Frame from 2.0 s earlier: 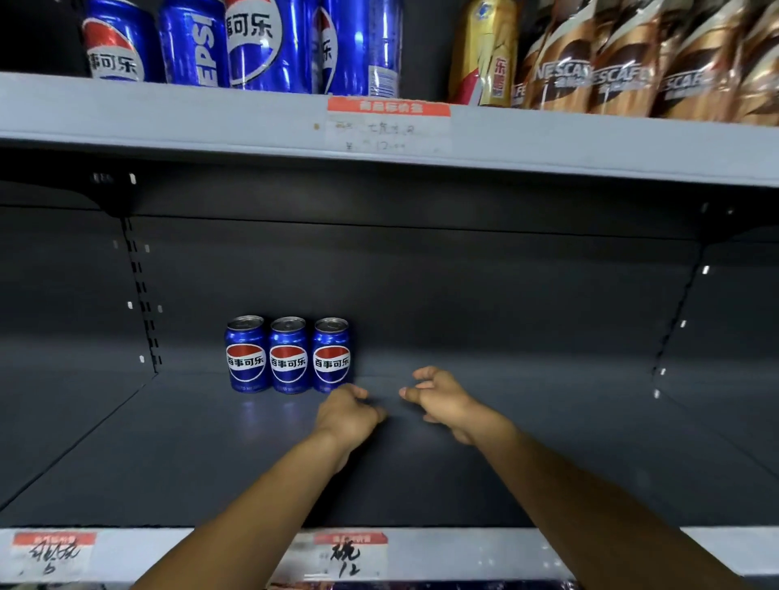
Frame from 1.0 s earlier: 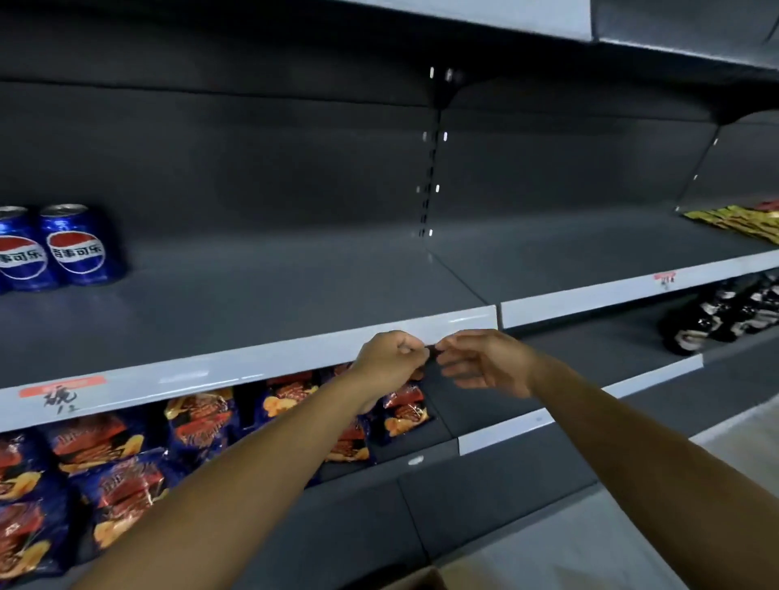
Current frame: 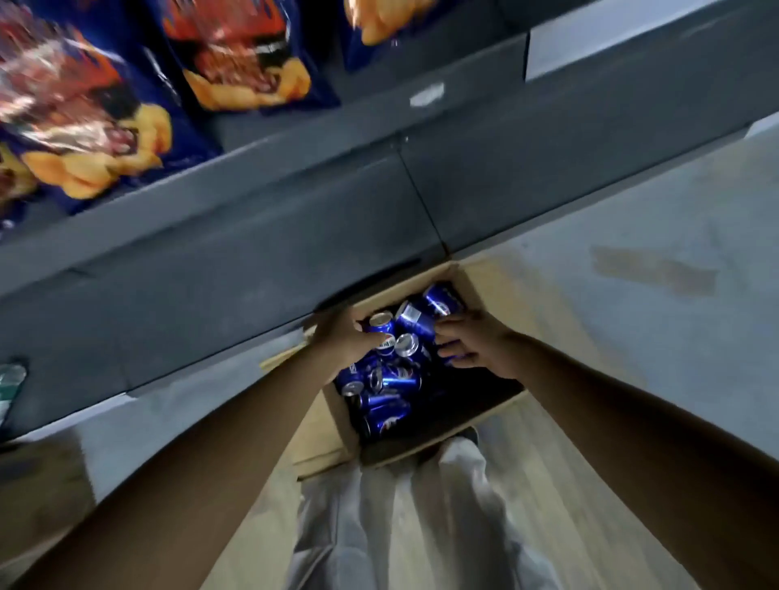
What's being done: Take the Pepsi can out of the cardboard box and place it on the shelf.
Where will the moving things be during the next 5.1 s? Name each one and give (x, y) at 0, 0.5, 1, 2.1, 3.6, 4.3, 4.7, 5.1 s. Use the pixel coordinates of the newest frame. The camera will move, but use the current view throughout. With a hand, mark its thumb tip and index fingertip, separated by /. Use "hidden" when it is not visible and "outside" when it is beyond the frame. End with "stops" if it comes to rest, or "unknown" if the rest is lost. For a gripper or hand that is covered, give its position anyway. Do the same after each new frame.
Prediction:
blue Pepsi can: (397, 380) (397, 380) (399, 373) (418, 296) hidden hidden hidden hidden
left hand: (386, 335)/(369, 327) (394, 384)/(381, 357) (391, 390)/(379, 360) (413, 338)/(386, 292) unknown
right hand: (434, 325)/(430, 330) (430, 364)/(428, 366) (424, 373)/(422, 373) (445, 322)/(437, 328) unknown

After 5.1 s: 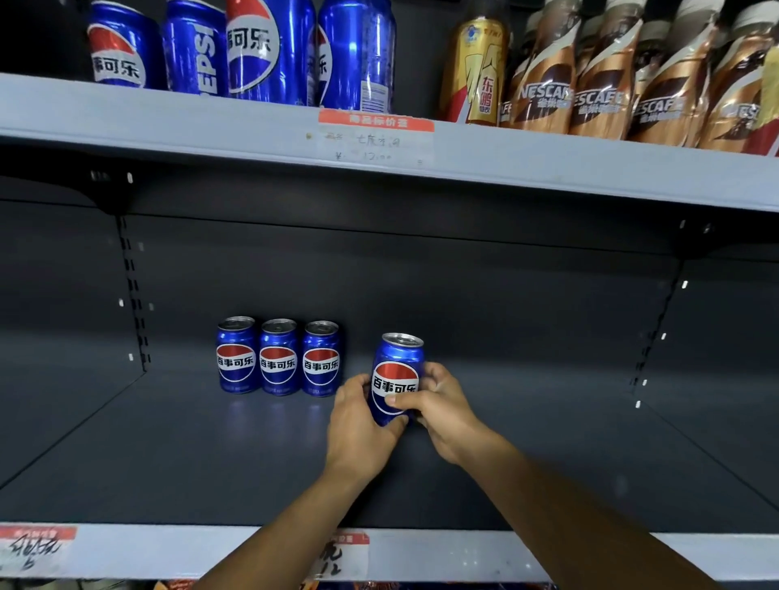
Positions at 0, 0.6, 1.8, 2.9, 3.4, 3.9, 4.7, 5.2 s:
blue Pepsi can: (397, 378) (376, 376) (359, 362) stops
left hand: (405, 415)/(372, 371) (382, 413)/(361, 378) (354, 404)/(342, 383) (355, 409)/(346, 392) (376, 412)/(367, 391) (457, 416)/(442, 400) (738, 583)/(727, 585) outside
right hand: (386, 404)/(400, 367) (367, 403)/(381, 370) (357, 387)/(368, 355) (365, 395)/(381, 368) (387, 399)/(395, 378) (469, 418)/(464, 405) (722, 576)/(700, 564) outside

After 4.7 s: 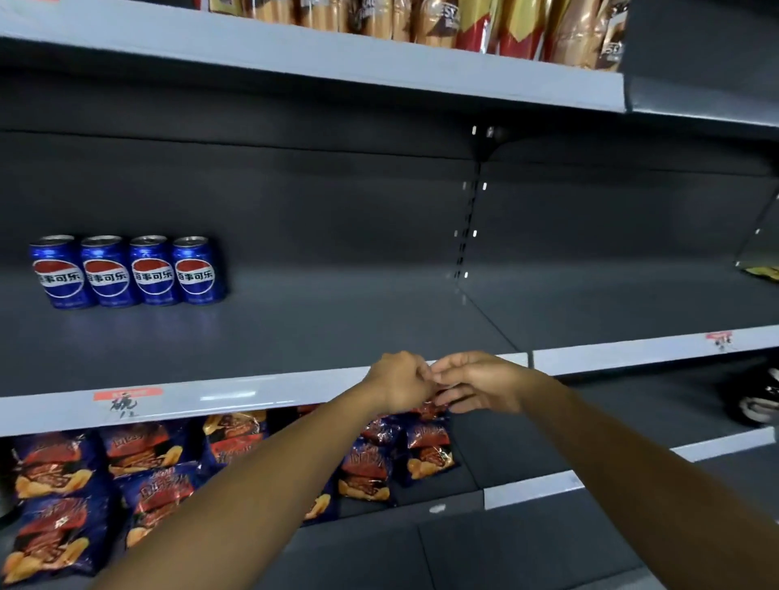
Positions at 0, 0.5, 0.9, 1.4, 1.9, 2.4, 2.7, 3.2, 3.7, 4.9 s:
blue Pepsi can: hidden hidden outside outside outside outside outside outside outside (379, 418)
left hand: (435, 380)/(436, 385) (464, 489)/(462, 497) (470, 558)/(453, 563) outside outside outside outside outside outside (341, 419)/(389, 388)
right hand: (430, 379)/(424, 377) (458, 481)/(455, 472) (462, 559)/(452, 545) outside outside outside outside outside outside (387, 382)/(347, 385)

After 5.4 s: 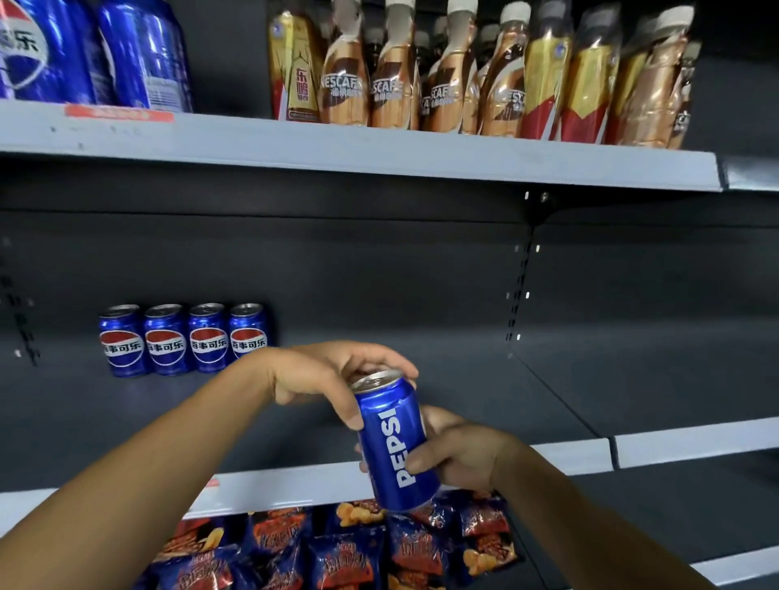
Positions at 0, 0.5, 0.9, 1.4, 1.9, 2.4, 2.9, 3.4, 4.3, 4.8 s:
blue Pepsi can: (396, 440) (375, 354) (337, 341) (292, 337) (285, 338) (285, 335) stops
left hand: (361, 431)/(415, 382) (338, 350)/(340, 340) (348, 378)/(333, 335) (297, 366)/(288, 345) (282, 372)/(281, 354) (281, 375)/(287, 356) (290, 370)/(290, 352) (288, 373)/(288, 361) (397, 386)/(401, 382) (516, 468)/(511, 468)
right hand: (396, 479)/(363, 432) (344, 373)/(364, 341) (325, 349)/(337, 327) (282, 356)/(305, 323) (276, 353)/(299, 326) (279, 351)/(301, 326) (275, 352)/(302, 327) (283, 363)/(311, 333) (388, 378)/(393, 369) (490, 453)/(488, 453)

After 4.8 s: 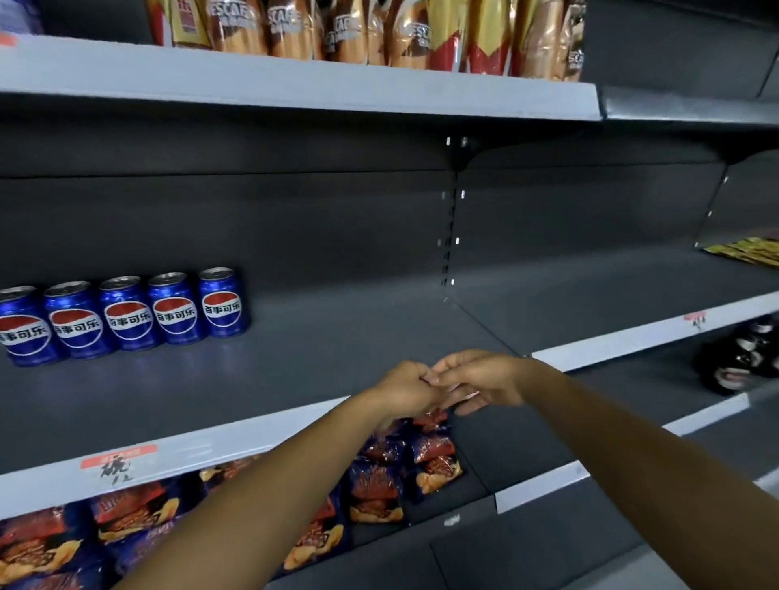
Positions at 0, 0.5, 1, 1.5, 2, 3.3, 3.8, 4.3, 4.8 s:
left hand: (448, 391)/(443, 392) (459, 484)/(461, 489) (455, 557)/(455, 560) outside outside outside outside outside outside
right hand: (425, 382)/(424, 383) (447, 467)/(440, 466) (446, 547)/(438, 542) outside outside outside outside outside outside

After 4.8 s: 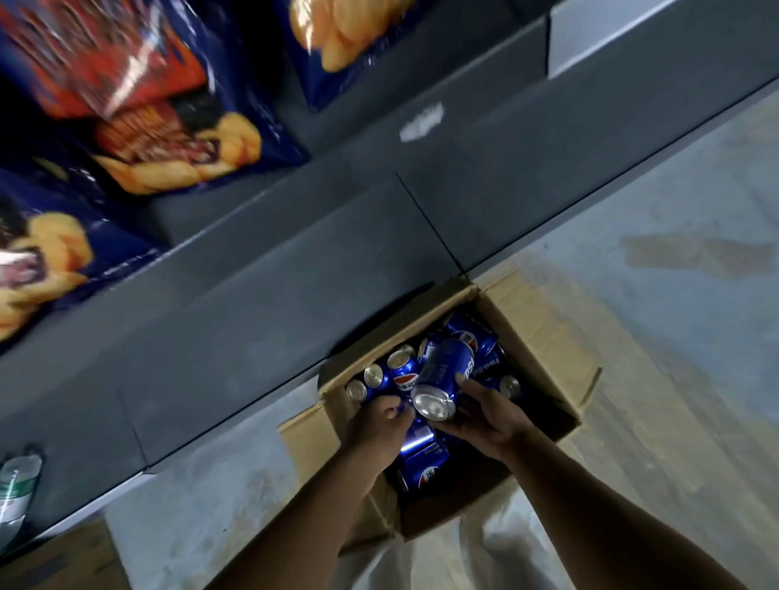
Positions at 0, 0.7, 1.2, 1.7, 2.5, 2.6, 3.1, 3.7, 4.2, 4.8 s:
blue Pepsi can: (443, 377) (441, 338) hidden hidden hidden hidden hidden hidden hidden hidden
left hand: (412, 404)/(403, 395) (362, 302)/(386, 308) unknown
right hand: (452, 380)/(435, 385) (451, 363)/(403, 277) unknown

